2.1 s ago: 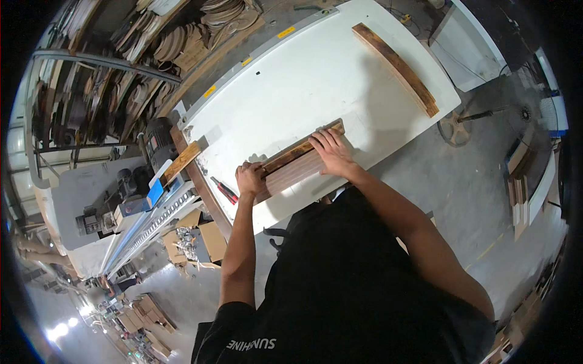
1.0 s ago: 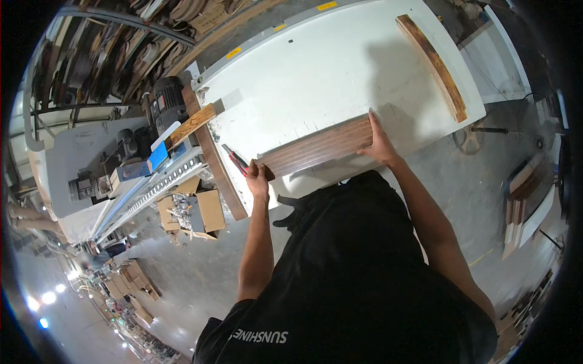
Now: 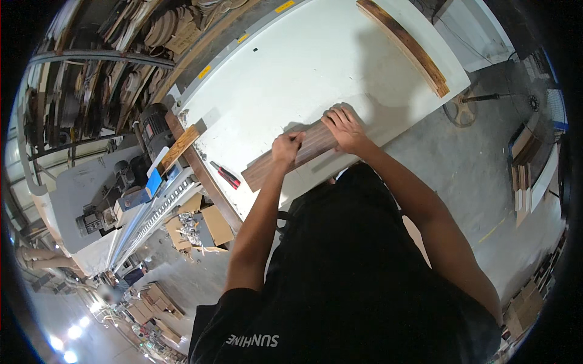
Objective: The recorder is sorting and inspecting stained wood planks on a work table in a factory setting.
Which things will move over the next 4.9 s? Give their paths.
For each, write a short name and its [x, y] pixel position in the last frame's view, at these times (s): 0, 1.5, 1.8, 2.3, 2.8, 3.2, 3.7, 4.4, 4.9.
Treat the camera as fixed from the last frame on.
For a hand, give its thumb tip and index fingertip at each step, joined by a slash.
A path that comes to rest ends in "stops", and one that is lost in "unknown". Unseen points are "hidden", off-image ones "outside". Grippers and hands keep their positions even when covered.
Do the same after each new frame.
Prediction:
stained wood plank: [179, 149] [179, 149] [179, 149] [179, 149] [196, 130] [238, 121] [277, 128] [401, 37] [402, 35]
left hand: [304, 134]/[301, 137] [250, 176]/[246, 174] [257, 175]/[250, 172] [231, 169]/[213, 166] [199, 139]/[189, 125] [234, 138]/[225, 121] [251, 151]/[236, 135] [295, 196]/[282, 190] [303, 191]/[294, 184]
right hand: [335, 148]/[323, 117] [334, 143]/[345, 111] [338, 139]/[350, 109] [327, 159]/[314, 121] [330, 157]/[318, 125] [315, 138]/[337, 102] [325, 139]/[318, 113] [411, 66]/[421, 50] [411, 65]/[421, 50]

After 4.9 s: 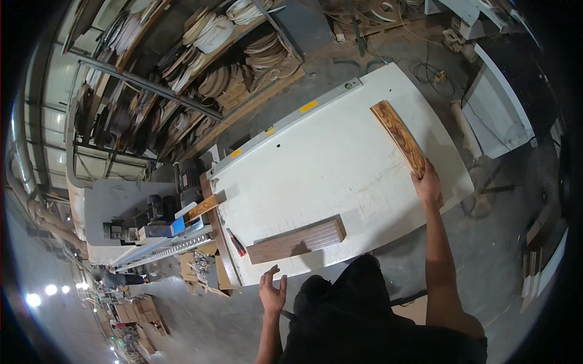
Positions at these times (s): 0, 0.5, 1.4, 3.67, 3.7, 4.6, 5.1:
stained wood plank: [200, 208] [200, 208] [200, 208] [257, 258] [257, 260] [239, 264] [241, 269]
left hand: [284, 277]/[278, 270] [282, 281]/[272, 269] [236, 232]/[224, 220] [248, 261]/[228, 251] [248, 261]/[228, 251] [228, 254]/[219, 250] [220, 258]/[212, 252]
right hand: [414, 174]/[428, 157] [414, 173]/[425, 159] [341, 223]/[346, 201] [239, 282]/[228, 264] [239, 283]/[228, 266] [232, 306]/[219, 282] [240, 304]/[231, 268]

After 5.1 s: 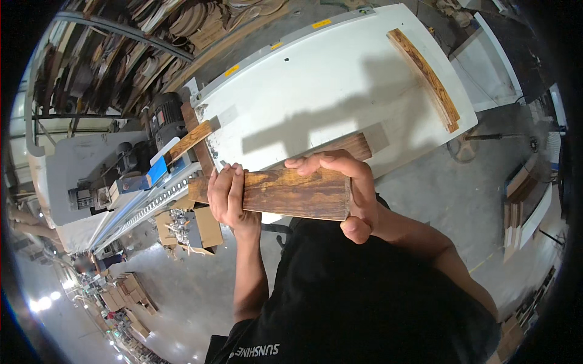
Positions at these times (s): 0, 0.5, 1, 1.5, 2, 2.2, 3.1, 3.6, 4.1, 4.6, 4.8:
stack of dark wood planks: [339, 148] [339, 148] [339, 148] [339, 148] [339, 148] [339, 148] [297, 171] [304, 166] stops
stained wood plank: [278, 192] [316, 147] [306, 151] [320, 164] [316, 168] [303, 156] [305, 151] hidden hidden hidden hidden
stained wood plank: [189, 142] [189, 142] [189, 142] [189, 142] [189, 142] [189, 142] [189, 142] [189, 142] [205, 130] [237, 120] [241, 142]
left hand: [249, 177]/[240, 167] [234, 189]/[212, 175] [216, 186]/[243, 169] [243, 187]/[276, 177] [235, 184]/[267, 181] [228, 178]/[247, 174] [259, 174]/[255, 170] [264, 176]/[257, 171] [203, 134]/[209, 134] [240, 123]/[242, 120] [257, 141]/[259, 132]
right hand: [340, 221]/[317, 161] [447, 118]/[420, 89] [406, 96]/[393, 96] [410, 103]/[399, 101] [408, 111]/[401, 109] [393, 111]/[386, 110] [357, 132]/[369, 118] [360, 132]/[370, 124] [390, 151]/[393, 142] [335, 152]/[337, 132] [305, 141]/[302, 117]

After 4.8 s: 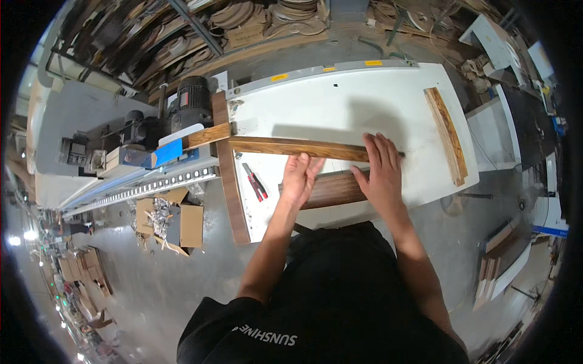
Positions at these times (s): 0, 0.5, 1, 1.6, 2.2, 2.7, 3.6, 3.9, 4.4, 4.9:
stack of dark wood planks: [334, 189] [334, 189] [343, 189] [338, 186] [330, 186] [334, 186] [429, 262] [446, 311] [446, 340] [428, 363]
stained wood plank: [312, 149] [334, 171] [349, 168] [349, 170] hidden hidden hidden hidden hidden hidden
left hand: [304, 153]/[306, 145] [240, 175]/[254, 163] [311, 175]/[311, 165] [291, 183]/[283, 175] [267, 195]/[259, 189] [271, 229]/[263, 223] [419, 268]/[418, 249] [449, 307]/[445, 293] [451, 336]/[443, 332] [434, 363]/[425, 359]
right hand: [358, 166]/[364, 144] [351, 171]/[343, 163] [351, 168]/[349, 164] [380, 172]/[387, 160] [364, 181]/[382, 156] [337, 198]/[324, 170] [416, 272]/[437, 247] [444, 313]/[451, 300] [432, 343]/[424, 339] [427, 354]/[409, 350]

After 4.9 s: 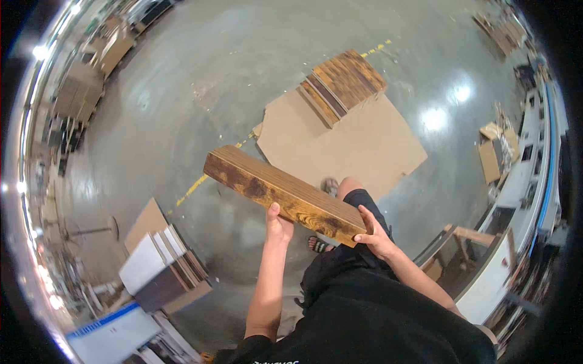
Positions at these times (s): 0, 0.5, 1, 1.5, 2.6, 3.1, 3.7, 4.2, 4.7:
stack of dark wood planks: [284, 195] [293, 104] [307, 108] [312, 109] [309, 108] [310, 110] stops
left hand: [276, 204]/[280, 188] [280, 105]/[286, 111] [300, 103]/[305, 109] [305, 103]/[308, 109] [297, 88]/[294, 90] [299, 91]/[295, 93] [222, 143]/[219, 144] [273, 129]/[277, 126] [288, 189]/[291, 183]
right hand: [353, 238]/[356, 208] [327, 137]/[334, 138] [321, 130]/[322, 135] [327, 129]/[328, 132] [327, 127]/[329, 137] [326, 128]/[330, 139] [324, 203]/[332, 203] [299, 179]/[298, 183] [250, 277]/[253, 275]

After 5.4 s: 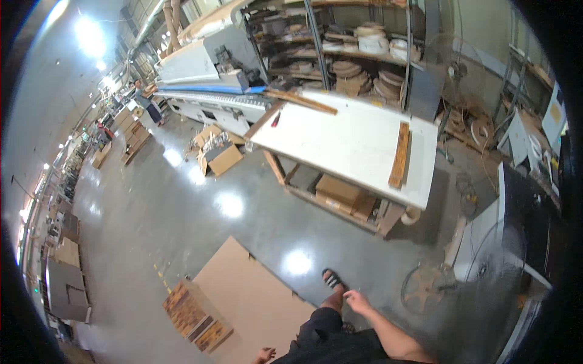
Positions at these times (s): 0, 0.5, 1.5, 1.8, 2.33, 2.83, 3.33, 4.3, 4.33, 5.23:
stained wood plank: [310, 104] [310, 104] [326, 115] [314, 124] [310, 137] [313, 133] [308, 142] [308, 141] [306, 142] [305, 145]
stained wood plank: [278, 95] [278, 95] [278, 95] [278, 95] [302, 96] [316, 125] [309, 135] [309, 139] [308, 140] [307, 143]
stained wood plank: hidden hidden [278, 91] [278, 91] [278, 91] [278, 91] [278, 91] [278, 91] [278, 91] [302, 111]
left hand: [278, 345]/[276, 346] [277, 250]/[277, 248] [234, 196]/[233, 200] [258, 136]/[258, 137] [300, 110]/[306, 103] [313, 135]/[316, 136] [274, 142]/[276, 136] [277, 130]/[279, 123] [275, 130]/[277, 124] [304, 125]/[310, 119]
right hand: [348, 299]/[345, 295] [328, 225]/[326, 221] [333, 128]/[335, 127] [319, 143]/[320, 140] [308, 153]/[312, 150] [306, 145]/[314, 131] [330, 155]/[340, 148] [309, 152]/[311, 145] [309, 152]/[310, 145] [307, 151]/[317, 135]

